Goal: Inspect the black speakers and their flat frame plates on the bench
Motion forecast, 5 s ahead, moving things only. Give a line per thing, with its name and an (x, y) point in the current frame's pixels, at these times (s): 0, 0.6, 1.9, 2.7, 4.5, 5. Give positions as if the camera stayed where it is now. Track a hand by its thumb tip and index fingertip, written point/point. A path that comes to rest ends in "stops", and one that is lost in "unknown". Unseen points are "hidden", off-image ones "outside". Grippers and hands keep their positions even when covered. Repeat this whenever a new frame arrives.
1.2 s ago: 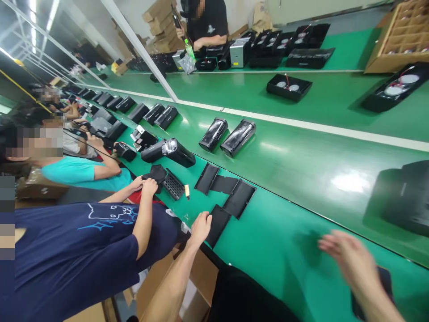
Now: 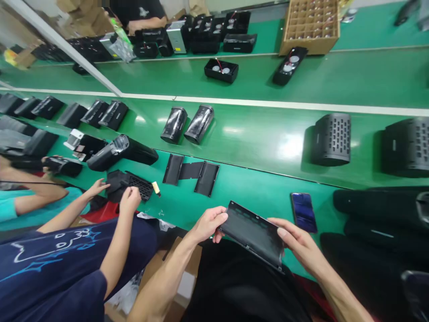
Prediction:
flat black frame plate: (253, 234) (258, 234) (259, 227) (260, 221) (179, 194) (198, 205)
left hand: (229, 213)/(229, 220) (232, 221)/(231, 223) (231, 218)/(235, 218) (235, 215)/(234, 216) (172, 194)/(193, 177) (188, 195)/(215, 185)
right hand: (278, 228)/(267, 222) (282, 230)/(274, 225) (282, 231)/(279, 215) (279, 223)/(275, 214) unknown

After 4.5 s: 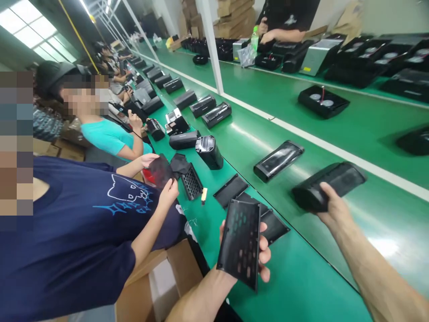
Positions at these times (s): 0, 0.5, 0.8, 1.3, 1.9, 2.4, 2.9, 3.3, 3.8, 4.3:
flat black frame plate: (240, 241) (262, 280) outside outside hidden hidden hidden hidden hidden hidden
left hand: (224, 220)/(261, 227) (244, 244)/(294, 272) (266, 285)/outside outside outside outside outside outside/(322, 316) outside outside

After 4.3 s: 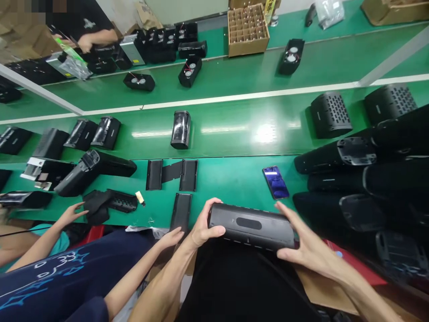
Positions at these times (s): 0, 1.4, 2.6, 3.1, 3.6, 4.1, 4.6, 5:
black speaker body: (252, 227) (251, 222) (249, 215) (241, 212) (240, 201) (229, 146) (248, 129) (264, 114)
flat black frame plate: (180, 213) (180, 213) (180, 213) (180, 213) (180, 213) (180, 213) (183, 212) (193, 204)
left hand: (225, 233)/(221, 204) (227, 239)/(219, 206) (224, 243)/(215, 209) (220, 201)/(222, 199) (222, 194)/(224, 193) (187, 173)/(188, 171) (176, 207)/(179, 208) (181, 207)/(184, 212)
right hand: (272, 246)/(272, 206) (269, 248)/(272, 215) (270, 249)/(270, 215) (264, 206)/(259, 207) (264, 218)/(260, 210) (252, 157)/(253, 162) unknown

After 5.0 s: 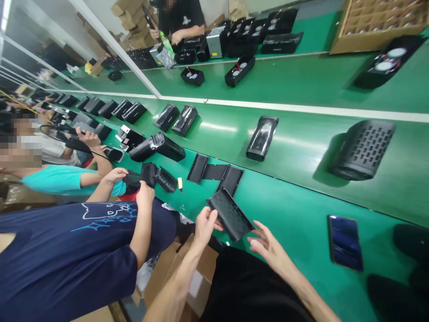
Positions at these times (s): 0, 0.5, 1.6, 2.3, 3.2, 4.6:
black speaker body: (262, 138) (262, 138) (262, 138) (262, 138) (262, 138) (314, 131)
flat black frame plate: (230, 215) (285, 248) (285, 252) (285, 247) (282, 234) (235, 198)
left hand: (216, 209)/(216, 215) (240, 214)/(246, 223) (257, 232)/(254, 231) (255, 227)/(253, 226) (247, 212)/(253, 213) (218, 193)/(242, 187)
right hand: (254, 236)/(254, 223) (320, 257)/(321, 271) (320, 256)/(324, 275) (326, 252)/(325, 271) (320, 239)/(321, 256) (329, 152)/(324, 146)

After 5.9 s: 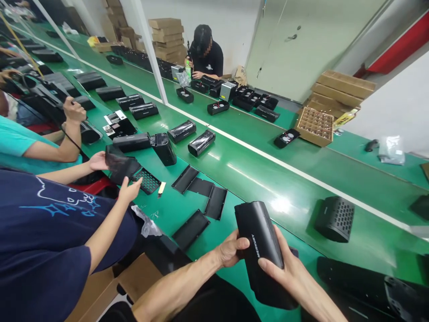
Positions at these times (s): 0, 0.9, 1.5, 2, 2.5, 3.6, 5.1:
black speaker body: (263, 250) (274, 267) (292, 270) (268, 280) (273, 289) (275, 286) (272, 277)
left hand: (250, 243)/(261, 233) (242, 240)/(241, 216) (241, 237)/(253, 246) (242, 269)/(241, 239) (236, 273)/(235, 242) (237, 276)/(236, 238) (234, 268)/(233, 239)
right hand: (260, 257)/(272, 225) (283, 304)/(295, 277) (272, 294)/(296, 260) (267, 316)/(273, 266) outside/(286, 293) (273, 321)/(288, 294) (280, 304)/(280, 281)

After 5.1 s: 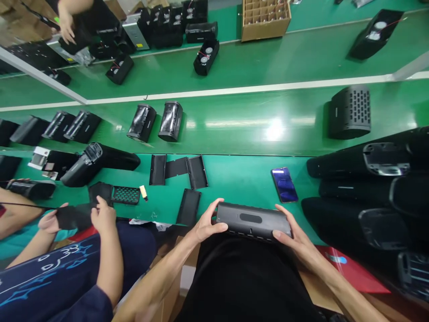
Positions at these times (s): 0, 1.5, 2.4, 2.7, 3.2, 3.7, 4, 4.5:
black speaker body: (252, 222) (266, 115) (288, 111) stops
flat black frame plate: (188, 207) (189, 208) (265, 220) (266, 224) (255, 222) stops
left hand: (227, 226)/(223, 199) (186, 200)/(186, 201) (218, 202)/(226, 210) (231, 214)/(229, 216) (226, 215)/(224, 215) (229, 216)/(225, 215) stops
right hand: (275, 228)/(275, 206) (276, 121)/(266, 130) (284, 208)/(282, 220) (283, 212)/(275, 214) (276, 210)/(275, 219) (276, 211)/(271, 214) (277, 211)/(268, 210) (276, 211)/(270, 214)

